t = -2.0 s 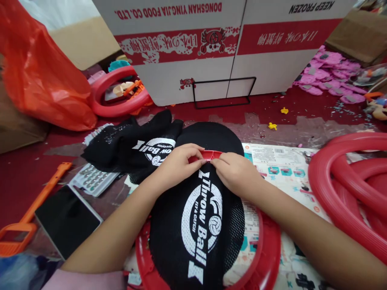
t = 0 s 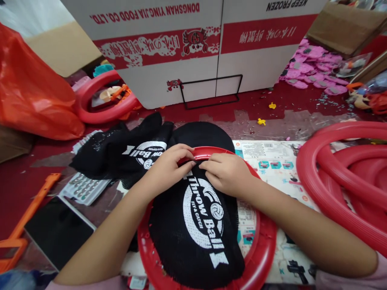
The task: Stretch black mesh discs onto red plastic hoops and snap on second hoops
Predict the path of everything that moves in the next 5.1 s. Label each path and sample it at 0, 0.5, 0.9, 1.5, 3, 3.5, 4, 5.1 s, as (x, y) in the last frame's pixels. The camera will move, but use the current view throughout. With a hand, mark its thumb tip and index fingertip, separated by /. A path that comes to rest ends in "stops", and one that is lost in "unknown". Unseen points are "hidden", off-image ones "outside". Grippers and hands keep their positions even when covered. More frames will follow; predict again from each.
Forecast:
black mesh disc with Throw Ball logo: (197, 221) (197, 220) (197, 221) (198, 219) (197, 219) (200, 217) (203, 222) (203, 226)
left hand: (195, 162)/(195, 164) (193, 155)/(190, 162) (194, 155)/(190, 162) (192, 155)/(189, 162) (196, 165)/(206, 157) (193, 158)/(196, 150) (199, 162)/(204, 156) (194, 159)/(191, 165)
right hand: (207, 168)/(200, 169) (206, 165)/(200, 165) (206, 165)/(201, 163) (206, 165)/(200, 163) (215, 155)/(217, 162) (217, 170)/(220, 170) (210, 165)/(211, 169) (209, 161)/(212, 165)

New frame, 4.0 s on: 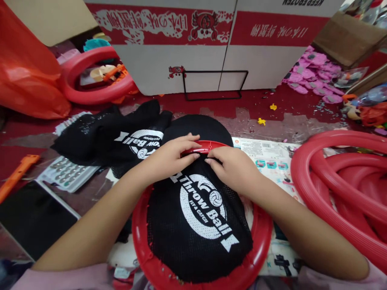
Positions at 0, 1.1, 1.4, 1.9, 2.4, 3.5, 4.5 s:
left hand: (199, 155)/(204, 150) (193, 152)/(190, 158) (193, 150)/(197, 149) (195, 155)/(201, 148) (194, 155)/(194, 144) (199, 154)/(198, 157) (198, 154)/(199, 158)
right hand: (210, 160)/(210, 164) (208, 156)/(211, 160) (213, 150)/(213, 156) (214, 150)/(214, 155) (212, 163)/(221, 168) (210, 158)/(211, 158) (211, 156)/(208, 158)

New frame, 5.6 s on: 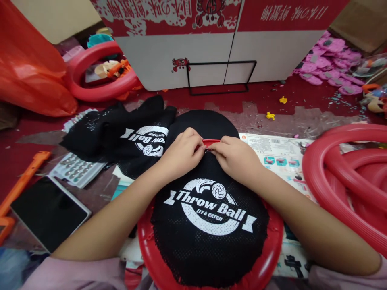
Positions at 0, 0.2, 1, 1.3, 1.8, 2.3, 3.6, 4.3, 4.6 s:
left hand: (204, 145)/(202, 152) (204, 150)/(205, 150) (198, 151)/(202, 148) (202, 149)/(203, 154) (201, 145)/(198, 150) (201, 145)/(206, 145) (205, 154)/(215, 150) (192, 149)/(194, 138) (205, 153)/(207, 152)
right hand: (214, 150)/(211, 150) (216, 152)/(217, 155) (213, 156)/(216, 160) (213, 151)/(215, 155) (215, 147)/(216, 152) (219, 144)/(219, 151) (220, 143)/(218, 146) (226, 157)/(230, 162) (220, 157)/(225, 160)

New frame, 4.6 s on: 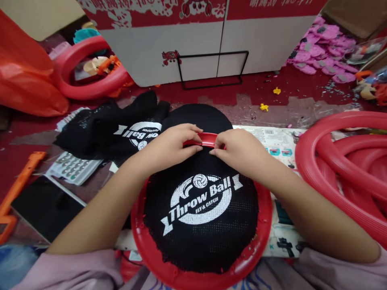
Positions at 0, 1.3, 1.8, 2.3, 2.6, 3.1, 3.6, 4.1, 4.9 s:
left hand: (199, 147)/(200, 146) (196, 139)/(195, 144) (197, 141)/(196, 145) (202, 144)/(206, 142) (200, 146)/(204, 145) (192, 148)/(196, 138) (202, 149)/(200, 147) (198, 152)/(196, 149) (207, 146)/(205, 147)
right hand: (214, 150)/(218, 153) (215, 142)/(217, 147) (217, 139)/(216, 144) (216, 140)/(215, 145) (225, 144)/(226, 150) (217, 146)/(217, 150) (223, 151)/(224, 152) stops

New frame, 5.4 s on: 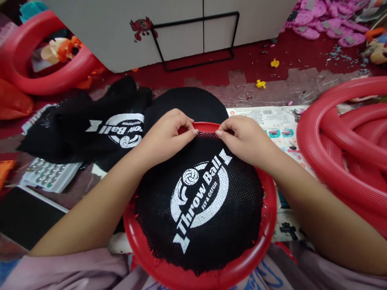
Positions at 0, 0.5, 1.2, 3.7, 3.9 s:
right hand: (219, 132)/(218, 138) (218, 131)/(217, 137) (206, 132)/(206, 139) unknown

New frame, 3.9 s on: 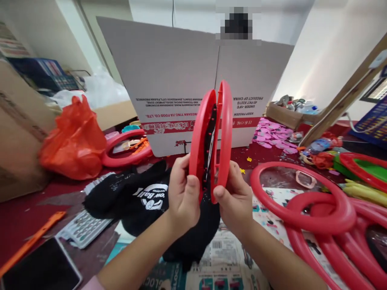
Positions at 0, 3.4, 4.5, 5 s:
red plastic hoop: (203, 147) hidden (206, 155) (204, 154)
black mesh disc with Throw Ball logo: (210, 143) hidden (213, 157) (215, 163)
red plastic hoop: (223, 142) (217, 154) stops
right hand: (214, 190)/(215, 163) (216, 190)/(211, 162) (220, 193)/(210, 167) (218, 192)/(207, 168)

